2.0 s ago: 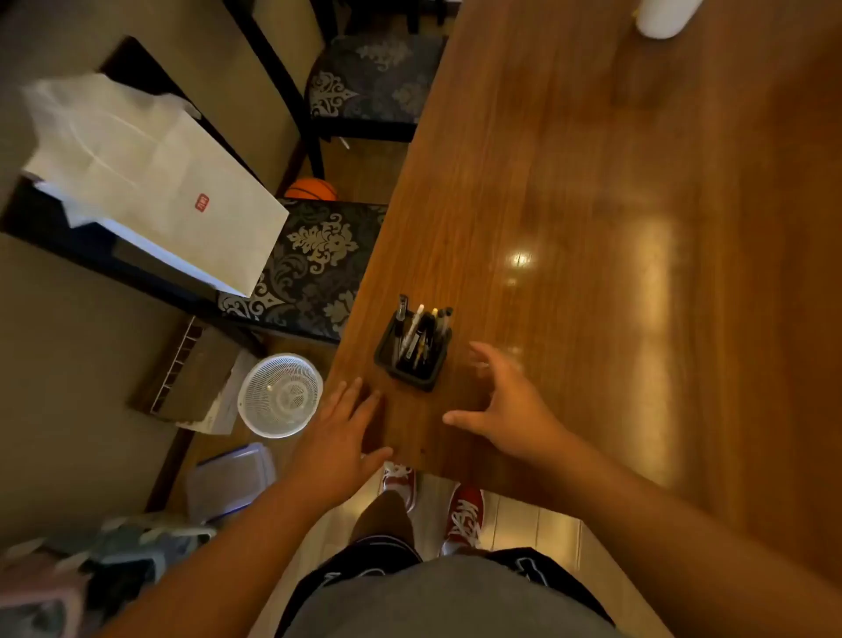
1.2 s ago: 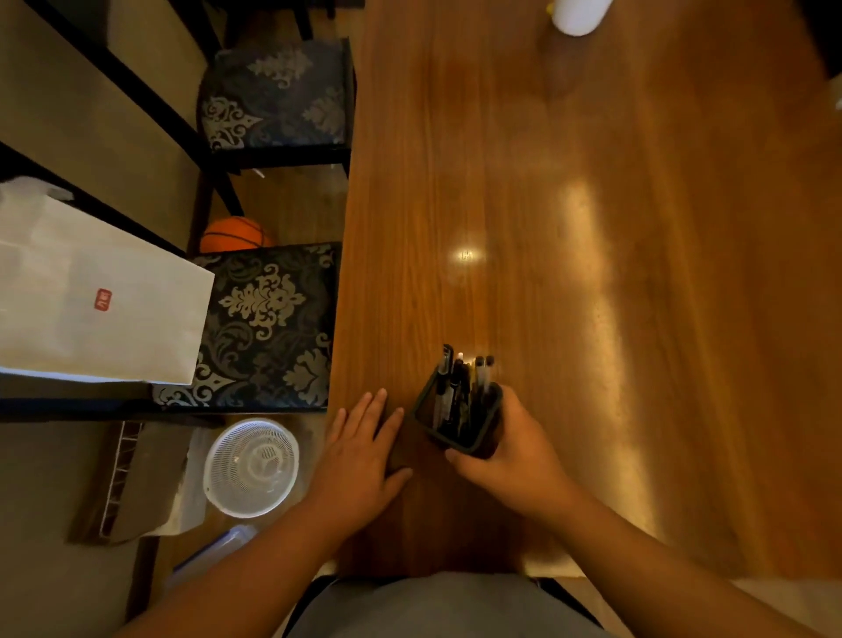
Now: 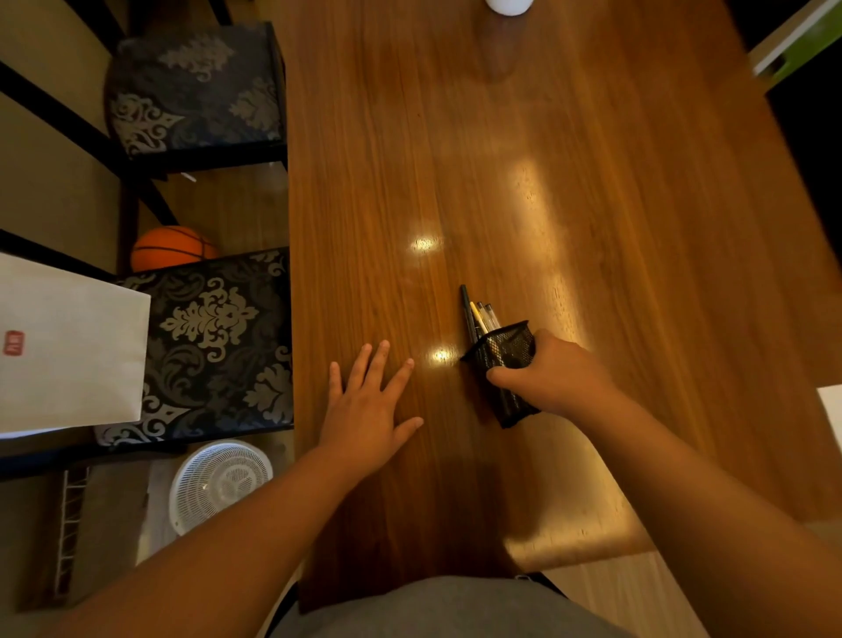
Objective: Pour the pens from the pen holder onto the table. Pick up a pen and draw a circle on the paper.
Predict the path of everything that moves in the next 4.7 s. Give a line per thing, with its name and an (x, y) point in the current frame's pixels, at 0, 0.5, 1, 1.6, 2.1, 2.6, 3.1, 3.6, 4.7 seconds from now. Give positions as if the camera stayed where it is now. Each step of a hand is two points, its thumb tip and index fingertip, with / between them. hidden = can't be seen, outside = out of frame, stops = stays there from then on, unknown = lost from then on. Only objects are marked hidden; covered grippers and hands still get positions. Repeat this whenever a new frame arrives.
black mesh pen holder: (507, 372) (520, 378) (548, 400) (454, 435) (383, 457) (362, 466) stops
clear pen with black grip: hidden hidden (513, 310) (540, 326) (540, 326) (540, 326) (543, 315) (598, 369) outside
left hand: (422, 414)/(407, 354) (421, 413)/(408, 354) (416, 422)/(401, 367) (382, 507)/(362, 454) (361, 561)/(335, 510) (425, 592)/(415, 590) (536, 469)/(531, 408) (542, 466)/(533, 412) outside
right hand: (487, 369)/(522, 347) (491, 362)/(530, 356) (512, 385)/(560, 388) (463, 494)/(459, 417) (394, 516)/(378, 448) (464, 472)/(461, 411) (544, 336)/(554, 336) (581, 392)/(593, 408) outside

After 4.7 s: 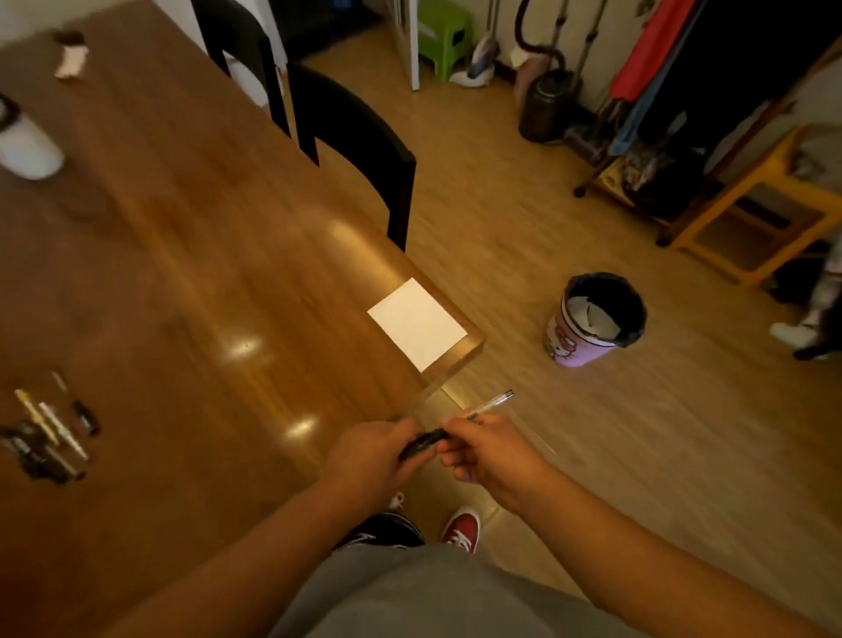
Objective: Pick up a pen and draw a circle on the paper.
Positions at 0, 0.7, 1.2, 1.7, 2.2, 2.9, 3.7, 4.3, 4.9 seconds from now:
clear pen with black grip: (460, 421) (437, 283) (409, 239) (402, 255) (384, 269) (393, 266) (395, 262) (402, 262) (412, 255)
left hand: (436, 451)/(421, 438) (411, 319)/(414, 335) (391, 283)/(394, 296) (421, 326)/(415, 324) (426, 332)/(419, 333) (428, 329)/(419, 330) (429, 329)/(419, 328) (431, 324)/(421, 324) (433, 321)/(423, 324)
right hand: (438, 421)/(437, 431) (419, 301)/(420, 307) (399, 258)/(402, 261) (395, 272)/(390, 275) (380, 290)/(378, 284) (389, 286)/(388, 282) (389, 280)/(389, 278) (397, 283)/(396, 279) (407, 275)/(407, 271)

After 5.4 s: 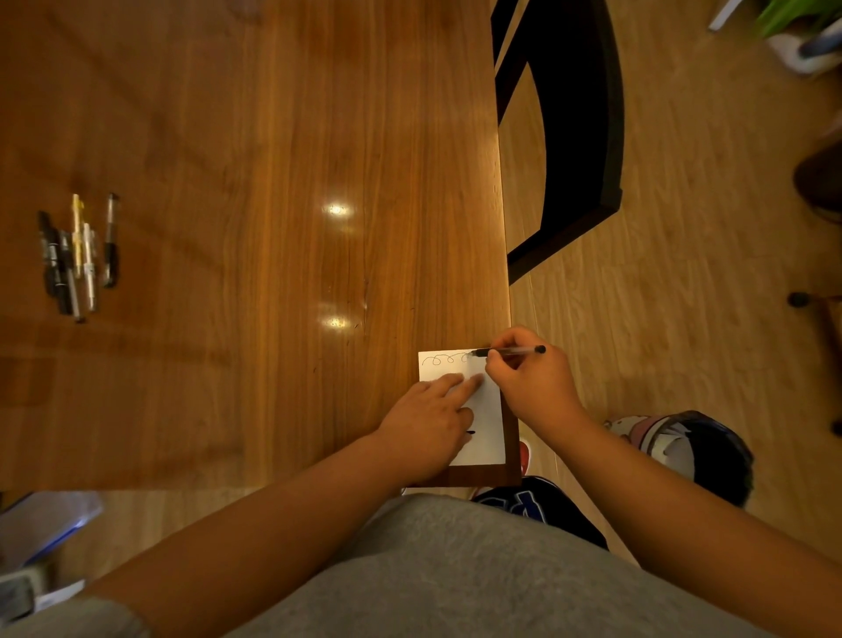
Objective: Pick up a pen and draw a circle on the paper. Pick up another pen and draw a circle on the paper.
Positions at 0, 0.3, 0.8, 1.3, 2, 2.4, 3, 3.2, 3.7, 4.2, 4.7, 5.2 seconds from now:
clear pen with black grip: (508, 351) (521, 355) (525, 353) (539, 361) (552, 375) (527, 346) (494, 326) (489, 318) (454, 282) stops
left hand: (473, 429)/(466, 414) (479, 429)/(472, 409) (479, 427)/(472, 408) (481, 425)/(475, 405) (476, 399)/(469, 385) (456, 382)/(451, 372) (450, 356)/(446, 357) (447, 347)/(442, 363) (411, 368)/(393, 310) (402, 378)/(382, 318) (383, 395)/(373, 385) (237, 492)/(237, 487)
right hand: (489, 352)/(491, 351) (502, 356)/(502, 356) (503, 352)/(505, 351) (517, 360)/(518, 361) (526, 376)/(520, 382) (505, 345)/(495, 356) (475, 326)/(466, 333) (470, 319)/(461, 327) (439, 274)/(451, 289) (437, 278)/(455, 283) (450, 354)/(459, 357) (335, 441)/(350, 449)

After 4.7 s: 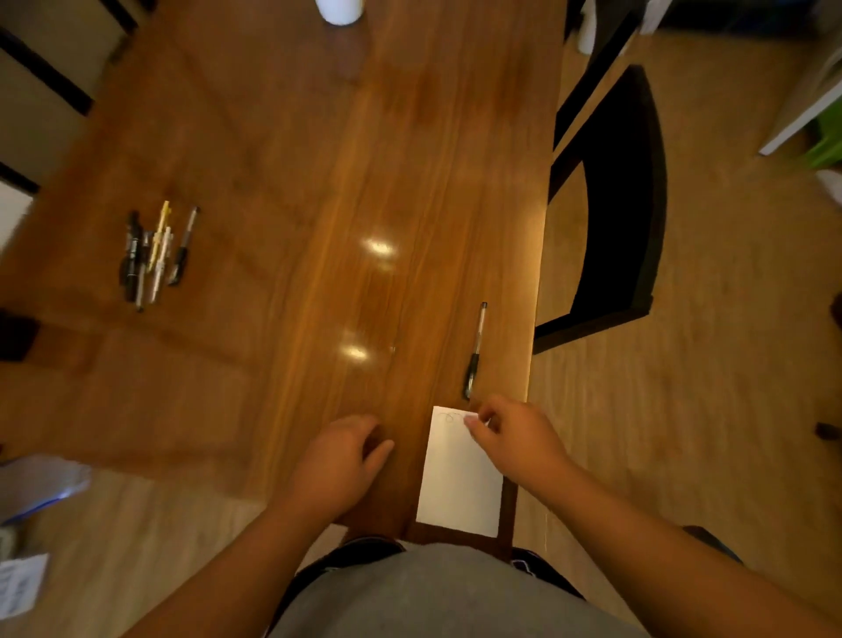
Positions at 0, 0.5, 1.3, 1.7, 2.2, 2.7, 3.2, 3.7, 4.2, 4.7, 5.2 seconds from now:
clear pen with black grip: (184, 246) (184, 246) (184, 246) (186, 243) (203, 278) (205, 419) (338, 484) (480, 509) (490, 488) (514, 442) (472, 440)
left hand: (392, 442)/(385, 429) (236, 505)/(237, 499) (134, 374)/(129, 326) (148, 373)/(121, 305) (139, 368)/(128, 312) (122, 432)/(148, 394) (279, 493)/(292, 476) (434, 537)/(422, 534) (443, 513)/(430, 544) (407, 491)/(403, 480) (449, 529)/(449, 507)
right hand: (464, 415)/(472, 420) (339, 477)/(350, 488) (163, 293)/(172, 298) (168, 240)/(180, 256) (190, 277)/(193, 287) (181, 413)/(177, 421) (310, 470)/(306, 479) (451, 497)/(451, 527) (458, 484)/(461, 504) (488, 433)/(484, 439) (453, 438)/(454, 434)

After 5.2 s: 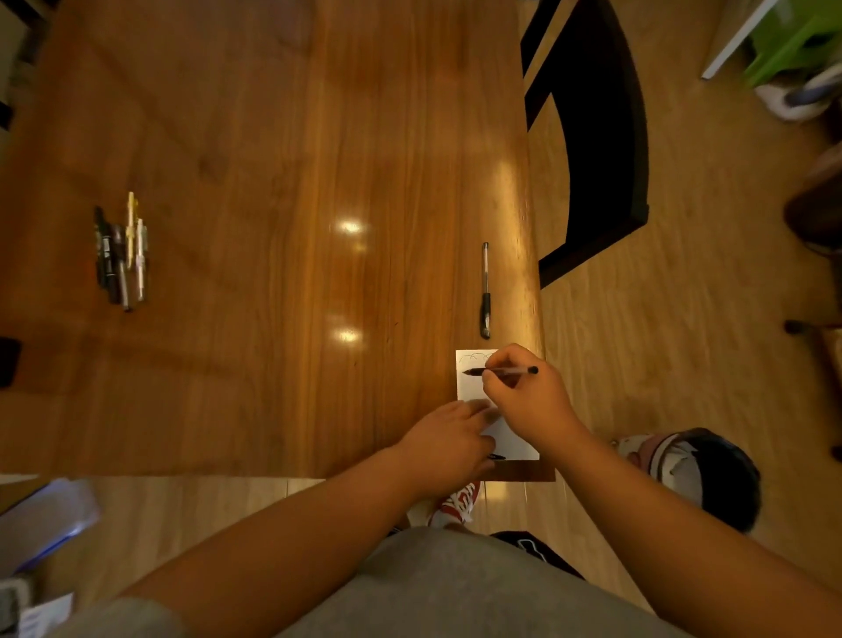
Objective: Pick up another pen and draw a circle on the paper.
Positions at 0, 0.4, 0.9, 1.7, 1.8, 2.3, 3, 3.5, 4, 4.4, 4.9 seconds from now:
clear pen with black grip: (501, 371) (497, 370) (511, 370) (518, 369) (522, 369) (524, 375) (543, 373) (539, 374) (559, 380) (561, 376) (582, 381)
left hand: (496, 456)/(489, 440) (497, 455)/(491, 439) (498, 454)/(492, 436) (506, 454)/(496, 439) (508, 453)/(499, 438) (512, 451)/(500, 436) (515, 454)/(509, 436) (521, 452)/(513, 435) stops
right hand: (484, 371)/(485, 367) (481, 373)/(480, 368) (495, 373)/(496, 368) (502, 369)/(504, 366) (505, 370)/(507, 367) (504, 376)/(508, 372) (523, 374)/(524, 369) (520, 373)/(521, 369) (538, 378)/(539, 376) (539, 372)/(541, 371) (558, 376)/(559, 377)

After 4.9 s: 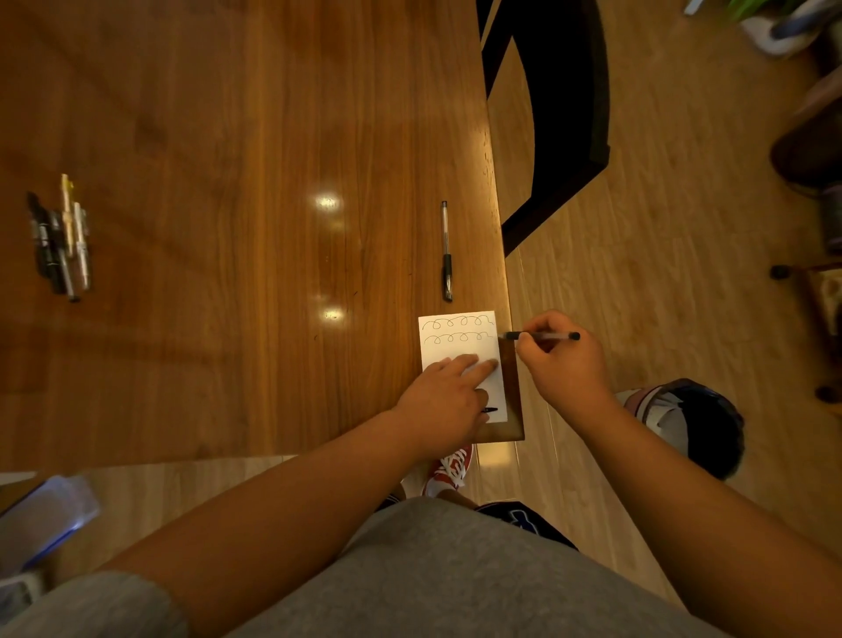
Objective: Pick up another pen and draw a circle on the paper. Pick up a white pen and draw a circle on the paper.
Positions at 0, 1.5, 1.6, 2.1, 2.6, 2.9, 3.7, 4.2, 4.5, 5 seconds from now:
clear pen with black grip: (541, 335) (515, 335) (503, 327) (481, 259) (467, 253) stops
left hand: (492, 412)/(483, 397) (459, 366)/(464, 398) (449, 356)/(452, 394) (402, 346)/(387, 303) (381, 353)/(365, 302) (382, 351)/(365, 308) (330, 412)/(327, 409) (163, 436)/(167, 436) (65, 382)/(76, 370) (74, 365)/(46, 310)
right hand: (520, 334)/(521, 334) (495, 333)/(481, 343) (483, 327)/(468, 336) (472, 247)/(475, 256) (452, 244)/(464, 246) (453, 246)/(466, 250) (423, 399)/(429, 406) (268, 395)/(279, 404) (149, 370)/(162, 375) (67, 250)/(75, 255)

